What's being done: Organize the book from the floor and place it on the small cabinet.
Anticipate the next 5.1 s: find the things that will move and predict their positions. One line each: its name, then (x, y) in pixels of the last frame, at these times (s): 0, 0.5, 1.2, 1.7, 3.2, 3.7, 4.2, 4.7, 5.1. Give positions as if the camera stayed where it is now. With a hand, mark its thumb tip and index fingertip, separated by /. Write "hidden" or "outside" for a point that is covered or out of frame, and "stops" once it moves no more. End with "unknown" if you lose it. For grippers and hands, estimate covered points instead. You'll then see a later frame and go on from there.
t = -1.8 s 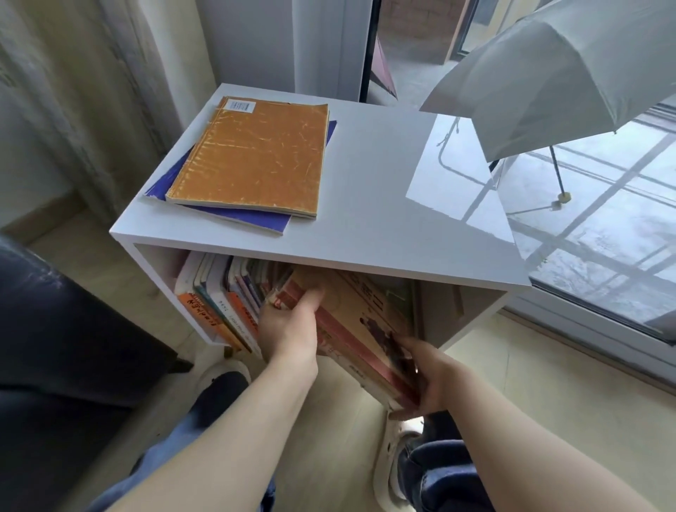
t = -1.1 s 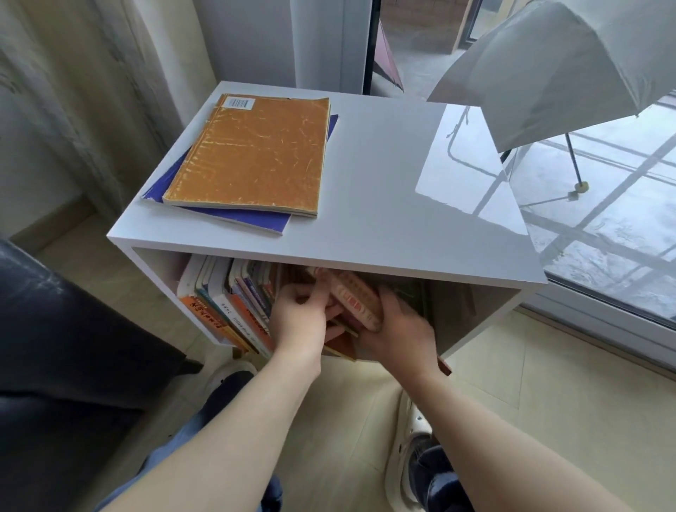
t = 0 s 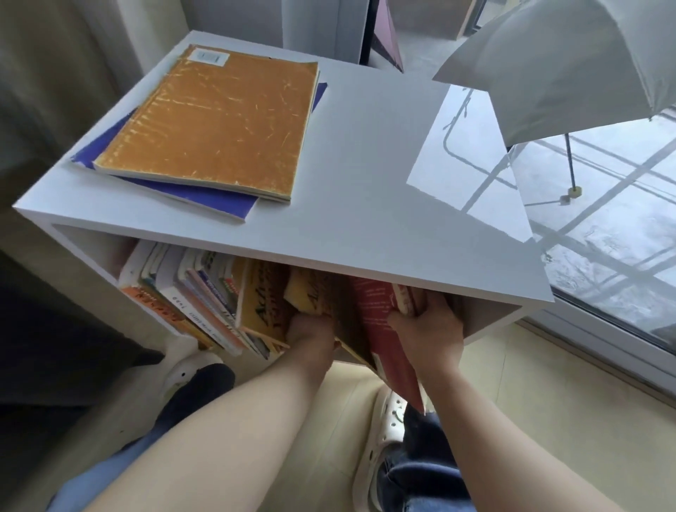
pair of thick tan and red books: (389, 327) (330, 297) (347, 312) (349, 317) (290, 295) (286, 299) (289, 309) stops
yellow book with black lettering: (322, 304) (287, 315) (276, 310) (276, 307) (243, 285) (244, 291) (246, 301) stops
left hand: (326, 318)/(326, 318) (285, 330)/(290, 331) (297, 325)/(302, 330) (325, 342)/(311, 342) (289, 305)/(220, 288) (290, 311)/(233, 303) (269, 339)/(268, 347) (270, 333)/(267, 348) (272, 340)/(273, 342)
right hand: (395, 311)/(406, 297) (341, 335)/(353, 302) (332, 350)/(346, 315) (335, 368)/(346, 339) (297, 321)/(288, 323) (294, 318)/(280, 324) (304, 308)/(294, 309) (301, 309)/(295, 311) (305, 314)/(300, 317)

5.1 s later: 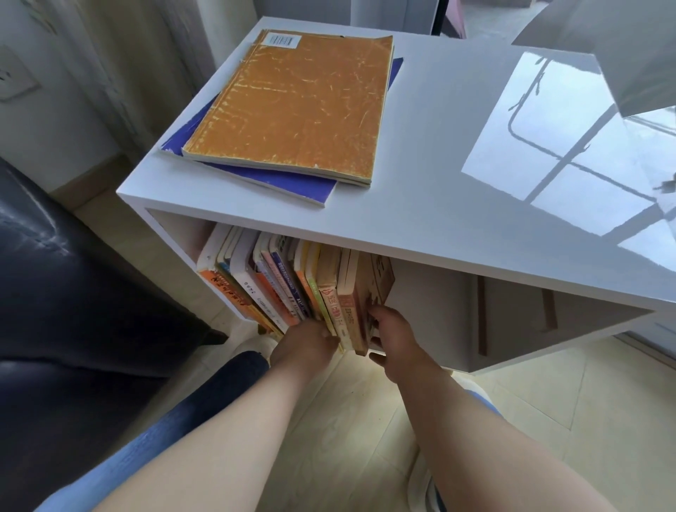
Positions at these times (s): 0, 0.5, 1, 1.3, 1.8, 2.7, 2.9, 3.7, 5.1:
thin orange textbook: (297, 103) (297, 103) (297, 103) (297, 103) (310, 95) (300, 75) outside (622, 65) hidden
left hand: (335, 331)/(334, 333) (305, 299)/(314, 293) (234, 116)/(253, 82) (306, 141)/(275, 75) (319, 192)/(294, 117) (216, 108)/(217, 66) (232, 25)/(233, 4) (327, 105)/(337, 92) unknown
right hand: (368, 307)/(362, 309) (369, 297)/(361, 301) (400, 150)/(389, 136) (345, 155)/(406, 112) (353, 148)/(380, 137) (366, 162)/(371, 153) (336, 173)/(411, 89) (633, 56)/(619, 81) (454, 7)/outside

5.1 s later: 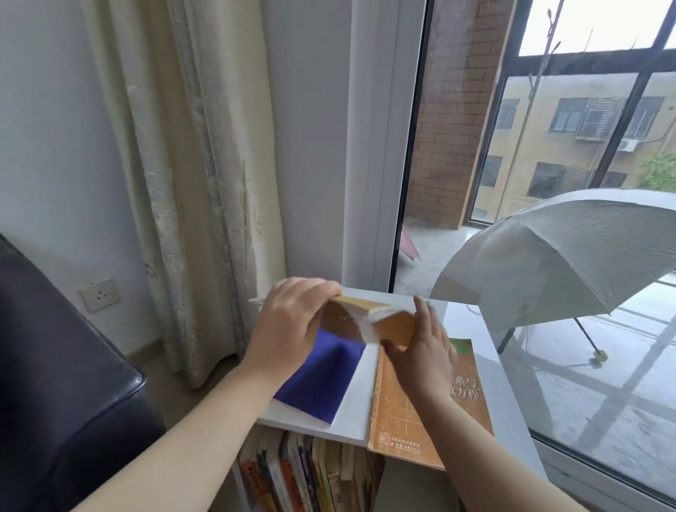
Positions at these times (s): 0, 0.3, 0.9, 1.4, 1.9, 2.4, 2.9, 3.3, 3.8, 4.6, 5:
thin orange textbook: (423, 406) (423, 406) (423, 406) (423, 406) (423, 406) (423, 406) (423, 406) (478, 358) (444, 251) (418, 275) (413, 268)
thin mustard textbook: (354, 317) (390, 309) (437, 385) (427, 418) (427, 418) (427, 418) (427, 418) (441, 326) (463, 251) (465, 275) (453, 270)
thin purple textbook: (319, 375) (319, 375) (319, 375) (307, 334) (314, 336) (401, 290) (436, 351) (427, 397) (426, 345) (408, 342) (404, 341)
left hand: (317, 296)/(336, 285) (324, 287)/(320, 236) (333, 403)/(329, 370) (285, 346)/(291, 327) (323, 265)/(337, 255) (327, 254)/(305, 211) (385, 340)/(374, 339) (386, 379)/(373, 376) (387, 328)/(382, 325) (350, 244)/(355, 270) (353, 248)/(357, 270)
right hand: (388, 331)/(412, 295) (434, 316)/(429, 320) (419, 401)/(423, 376) (408, 401)/(408, 366) (374, 309)/(380, 316) (455, 309)/(446, 303) (471, 361)/(466, 353) (462, 385)/(477, 387) (446, 362)/(453, 342) (428, 285)/(435, 286) (417, 310)/(422, 304)

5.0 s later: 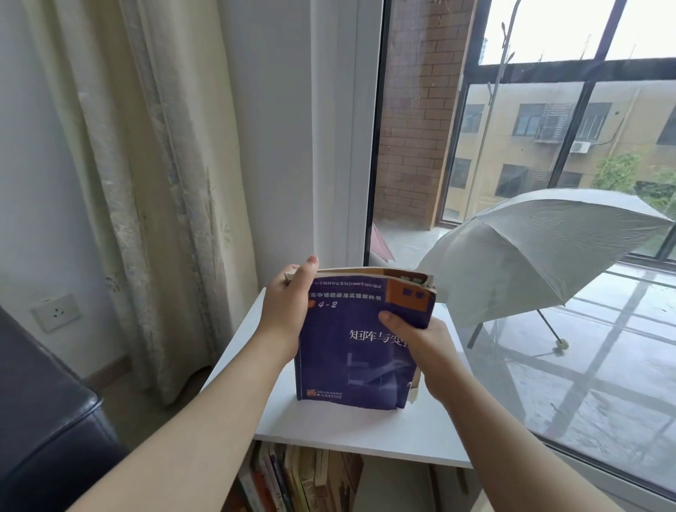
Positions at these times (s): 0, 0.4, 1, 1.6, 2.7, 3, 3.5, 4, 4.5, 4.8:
thin orange textbook: (364, 271) (363, 267) (360, 270) (357, 270) (361, 279) (386, 356) (364, 493) (363, 464) (313, 472) (344, 473)
thin mustard textbook: (368, 274) (365, 271) (362, 273) (359, 273) (361, 284) (387, 368) (363, 506) (364, 469) (315, 474) (347, 476)
thin purple textbook: (357, 343) (357, 339) (356, 348) (354, 346) (355, 360) (384, 425) outside outside (352, 496) (373, 491)
left hand: (314, 253)/(319, 275) (308, 242)/(306, 253) (303, 253)/(312, 261) (304, 247)/(315, 269) (327, 341)/(329, 331) (355, 435)/(357, 406) outside outside (333, 473)/(337, 476) outside
right hand: (378, 312)/(383, 305) (414, 249)/(404, 265) (443, 250)/(424, 250) (414, 272)/(398, 284) (378, 393)/(377, 380) (415, 468)/(414, 457) outside outside outside outside

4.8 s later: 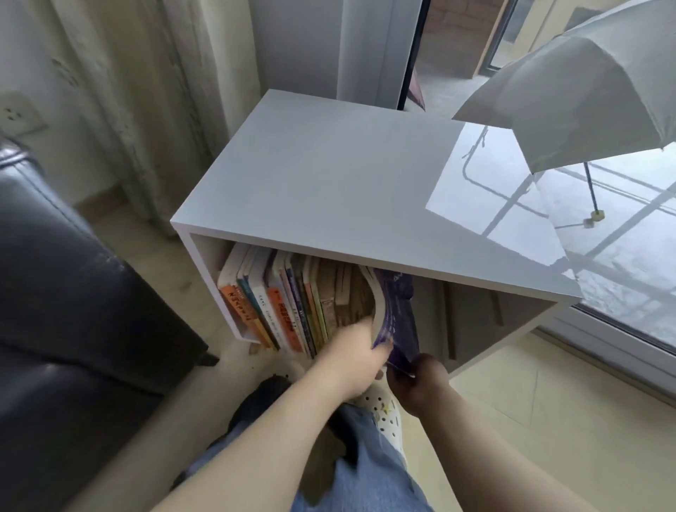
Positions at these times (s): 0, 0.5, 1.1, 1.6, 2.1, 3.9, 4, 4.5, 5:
thin orange textbook: (371, 296) (356, 287) (355, 316) (354, 319) (351, 311) stops
thin mustard textbook: (375, 298) (359, 288) (358, 317) (357, 321) (355, 313) (361, 308) stops
thin purple textbook: (396, 317) (370, 292) (370, 296) (369, 300) (372, 300) (379, 296) stops
left hand: (392, 333)/(394, 338) (355, 296)/(349, 298) (354, 292)/(360, 279) (353, 301)/(355, 296) (353, 306)/(359, 275) (302, 336)/(320, 342) (302, 341)/(319, 337) (300, 332)/(312, 317) (303, 332)/(317, 323)
right hand: (403, 360)/(400, 348) (355, 334)/(351, 332) (360, 338)/(356, 335) (365, 341)/(358, 346) (354, 350)/(354, 348) (381, 354)/(362, 362) (378, 352)/(358, 358) (380, 337)/(371, 327) (386, 335)/(365, 332)

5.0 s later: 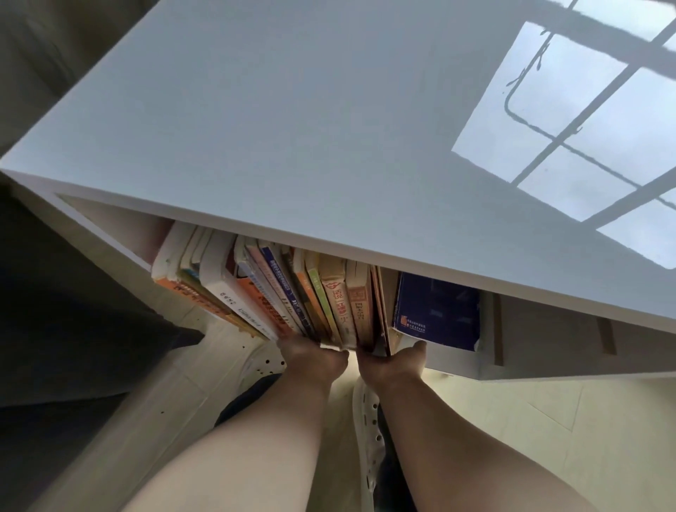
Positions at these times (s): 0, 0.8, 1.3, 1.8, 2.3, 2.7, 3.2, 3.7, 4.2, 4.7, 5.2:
thin purple textbook: (437, 310) (437, 310) (437, 310) (437, 310) (437, 310) (433, 303) (430, 302) (429, 306) (425, 323) (448, 330) (446, 321)
left hand: (303, 317)/(322, 304) (232, 310)/(260, 299) unknown

